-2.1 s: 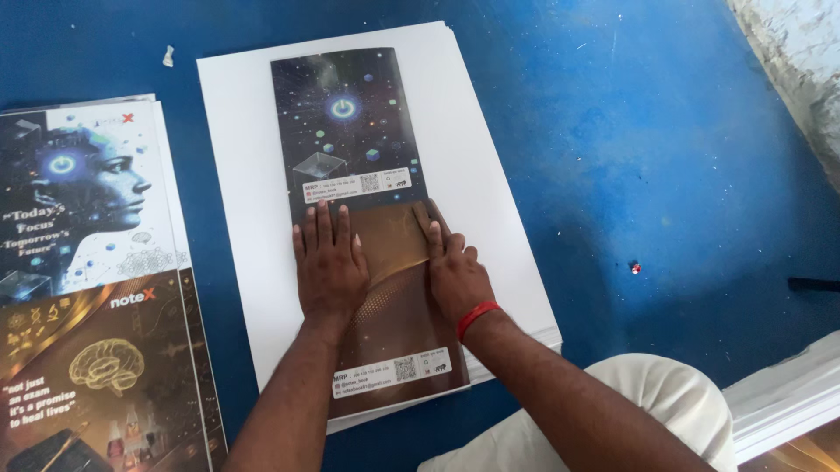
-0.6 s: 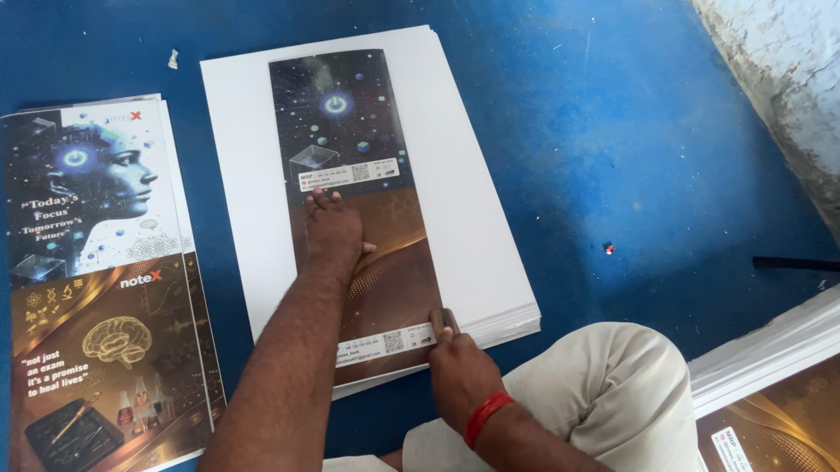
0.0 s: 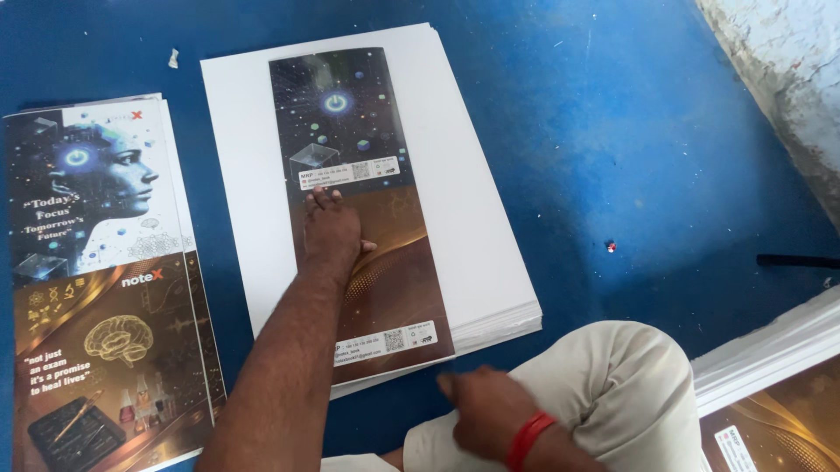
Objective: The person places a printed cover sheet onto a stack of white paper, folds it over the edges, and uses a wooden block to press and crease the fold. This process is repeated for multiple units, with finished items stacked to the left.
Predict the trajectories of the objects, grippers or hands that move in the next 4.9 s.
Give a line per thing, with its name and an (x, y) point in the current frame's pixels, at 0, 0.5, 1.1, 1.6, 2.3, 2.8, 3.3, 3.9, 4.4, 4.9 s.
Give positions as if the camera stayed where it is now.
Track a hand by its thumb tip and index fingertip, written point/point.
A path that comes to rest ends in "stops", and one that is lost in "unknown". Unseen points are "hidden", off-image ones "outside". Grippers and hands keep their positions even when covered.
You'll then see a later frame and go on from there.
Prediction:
dark wooden block: (457, 393) (507, 214) (507, 206) stops
printed noteX cover sheet: (357, 203) (354, 202) (354, 201) (215, 206) (106, 264) (98, 261) stops
printed noteX cover sheet: hidden hidden hidden (359, 211) (359, 211) (358, 208) (349, 214) (360, 215) (372, 196) (349, 174)
left hand: (372, 250)/(337, 197) (372, 246)/(327, 189) (399, 189)/(352, 201) (176, 181)/(139, 191) (108, 288)/(29, 275) (310, 293)/(233, 277) (272, 283)/(201, 262) (255, 263)/(226, 264) (300, 270)/(271, 245) (293, 249)/(289, 241)
right hand: (467, 415)/(458, 403) (498, 247)/(514, 208) (406, 260)/(404, 222) (387, 283)/(401, 226) (444, 280)/(497, 225) (443, 282)/(488, 220) (451, 269)/(490, 217) (480, 225)/(499, 209) (445, 179)/(469, 129) (329, 226)/(339, 100)

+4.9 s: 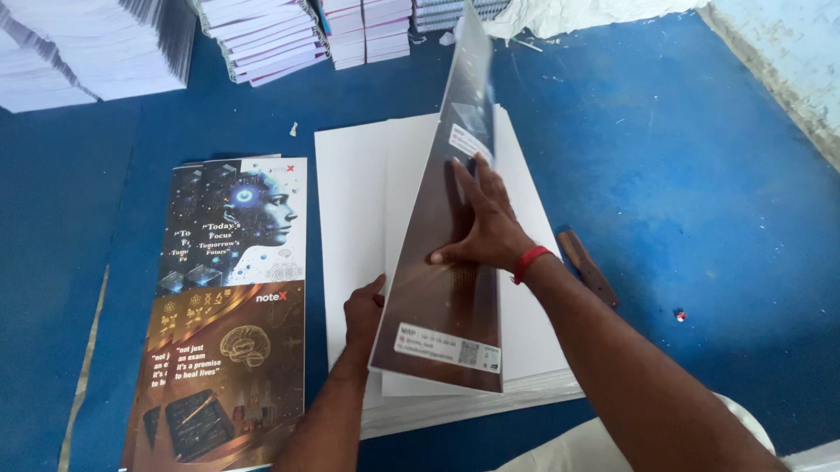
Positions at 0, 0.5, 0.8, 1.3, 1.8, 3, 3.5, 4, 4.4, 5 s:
printed noteX cover sheet: (453, 223) (449, 228) (442, 228) (437, 225) (437, 231) (437, 234) (441, 234) (441, 233) (442, 235) (439, 228)
left hand: (392, 289)/(388, 283) (386, 280)/(388, 296) (396, 293)/(386, 314) (395, 305)/(386, 308) (389, 386)/(387, 376) (400, 350)/(390, 357) (399, 247)/(387, 256) (396, 249)/(382, 248) stops
right hand: (434, 264)/(453, 163) (428, 250)/(421, 222) (415, 253)/(414, 218) (420, 252)/(428, 184) (419, 257)/(429, 195) (419, 260)/(430, 200) (416, 249)/(431, 200) (415, 246)/(432, 198) (415, 248)/(432, 200) (418, 284)/(418, 218)

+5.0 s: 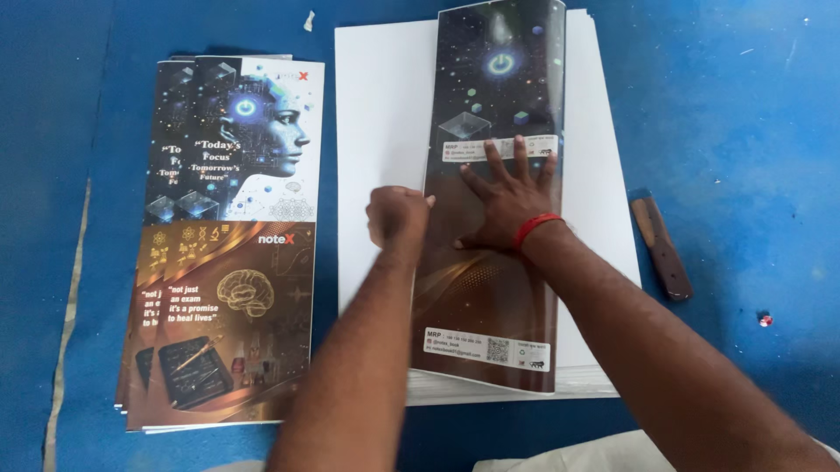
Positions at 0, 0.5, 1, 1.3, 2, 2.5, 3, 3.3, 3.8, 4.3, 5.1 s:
dark wooden block: (660, 246) (660, 246) (660, 246) (660, 246) (660, 246) (660, 246) (678, 249) (614, 177) (551, 148) (545, 159) (552, 188)
left hand: (430, 201)/(420, 203) (426, 207)/(411, 213) (426, 206)/(404, 201) (415, 204)/(402, 199) (429, 191)/(417, 187) (462, 185)/(464, 166) (464, 191)/(467, 169) (466, 191)/(467, 169) (469, 193)/(472, 166) (473, 195)/(472, 166) (483, 197)/(484, 166)
right hand: (457, 253)/(464, 170) (455, 256)/(457, 174) (452, 257)/(456, 176) (454, 255)/(456, 176) (454, 255)/(457, 176) (470, 247)/(463, 183) (651, 238)/(691, 231) (593, 182)/(580, 176) (525, 177)/(500, 155) (514, 184)/(502, 167) (521, 209)/(511, 188)

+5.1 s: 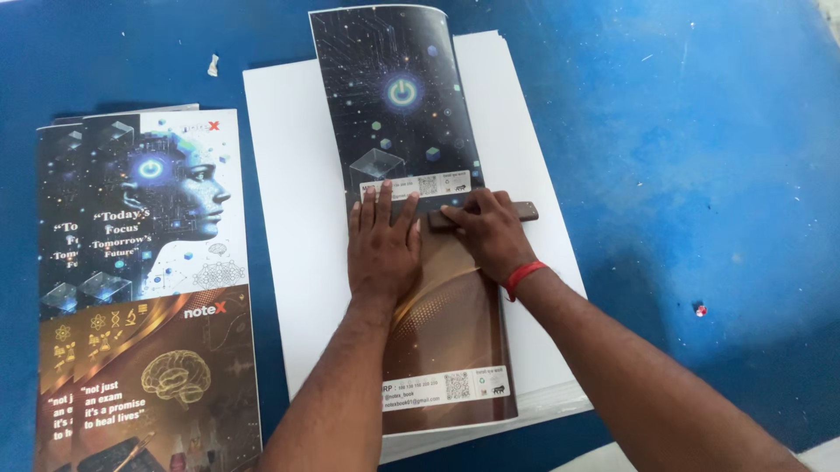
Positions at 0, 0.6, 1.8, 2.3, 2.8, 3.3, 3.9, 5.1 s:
dark wooden block: (483, 216) (498, 265) (512, 328) (517, 351) (526, 395) (515, 440) (533, 405) (493, 211)
printed noteX cover sheet: (419, 216) (425, 221) (431, 220) (434, 223) (431, 225) (426, 224) (422, 233) (409, 239)
left hand: (416, 225)/(413, 193) (419, 228)/(415, 195) (424, 227)/(418, 196) (426, 229)/(420, 198) (423, 229)/(418, 199) (421, 230)/(416, 200) (413, 244)/(408, 212) (407, 250)/(401, 219)
right hand: (457, 231)/(443, 212) (468, 277)/(455, 259) (484, 339)/(469, 316) (496, 359)/(473, 337) (509, 395)/(477, 384) (493, 447)/(486, 442) (506, 407)/(483, 386) (473, 223)/(465, 203)

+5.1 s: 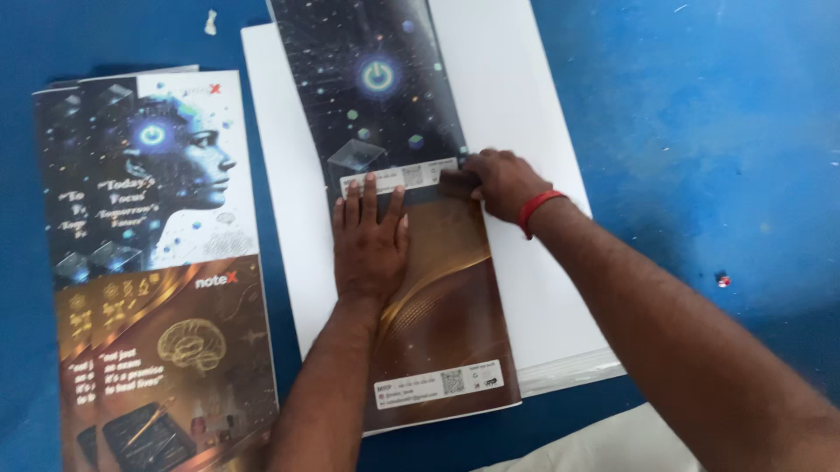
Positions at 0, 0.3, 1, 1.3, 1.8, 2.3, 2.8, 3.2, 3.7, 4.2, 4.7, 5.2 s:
dark wooden block: (492, 184) (490, 178) (474, 133) (469, 122) (460, 99) (457, 81) (452, 69) (452, 57) (446, 37) (444, 13) (439, 11) (456, 29)
printed noteX cover sheet: (407, 210) (405, 210) (402, 207) (401, 206) (397, 205) (397, 205) (398, 205) (397, 205) (399, 206) (398, 206) (398, 206) (390, 200)
left hand: (403, 222)/(398, 190) (403, 222)/(397, 188) (400, 220)/(394, 185) (398, 220)/(391, 185) (397, 219)/(390, 183) stops
right hand: (475, 192)/(468, 170) (473, 186)/(465, 171) (459, 142)/(444, 123) (452, 133)/(439, 115) (446, 110)/(432, 90) (443, 91)/(431, 72) (438, 80)/(427, 58) (436, 67)/(424, 46) (429, 47)/(421, 24) (423, 18)/outside (427, 12)/outside (446, 12)/(456, 2)

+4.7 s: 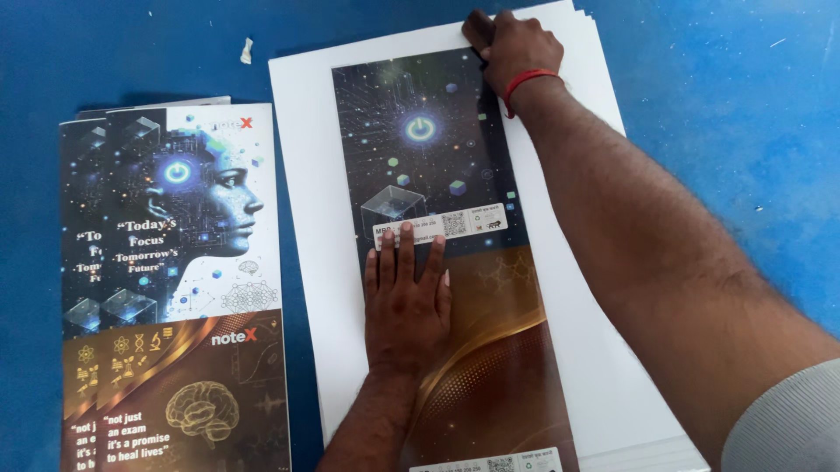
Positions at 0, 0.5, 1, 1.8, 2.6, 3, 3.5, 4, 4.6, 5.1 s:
dark wooden block: (501, 55) (520, 76) (509, 54) (522, 65) (570, 263) (584, 362) (653, 359) (711, 411) stops
printed noteX cover sheet: (446, 260) (441, 261) (446, 256) (445, 249) (445, 247) (449, 257) (452, 262) (440, 265) (238, 261) (241, 309)
left hand: (443, 278)/(438, 236) (441, 280)/(435, 240) (443, 276)/(436, 235) (443, 272)/(437, 234) (447, 269)/(441, 231) (460, 281)/(443, 245) (575, 420)/(524, 361) (504, 365)/(476, 341) (191, 385)/(166, 375) (220, 413)/(174, 404)
right hand: (487, 53)/(501, 29) (509, 54)/(520, 42) (487, 57)/(504, 29) (501, 63)/(492, 53) (540, 271)/(541, 263) (541, 362)/(543, 353) (636, 330)/(654, 320) (609, 395)/(615, 347) (612, 393)/(657, 359) (615, 403)/(685, 349)

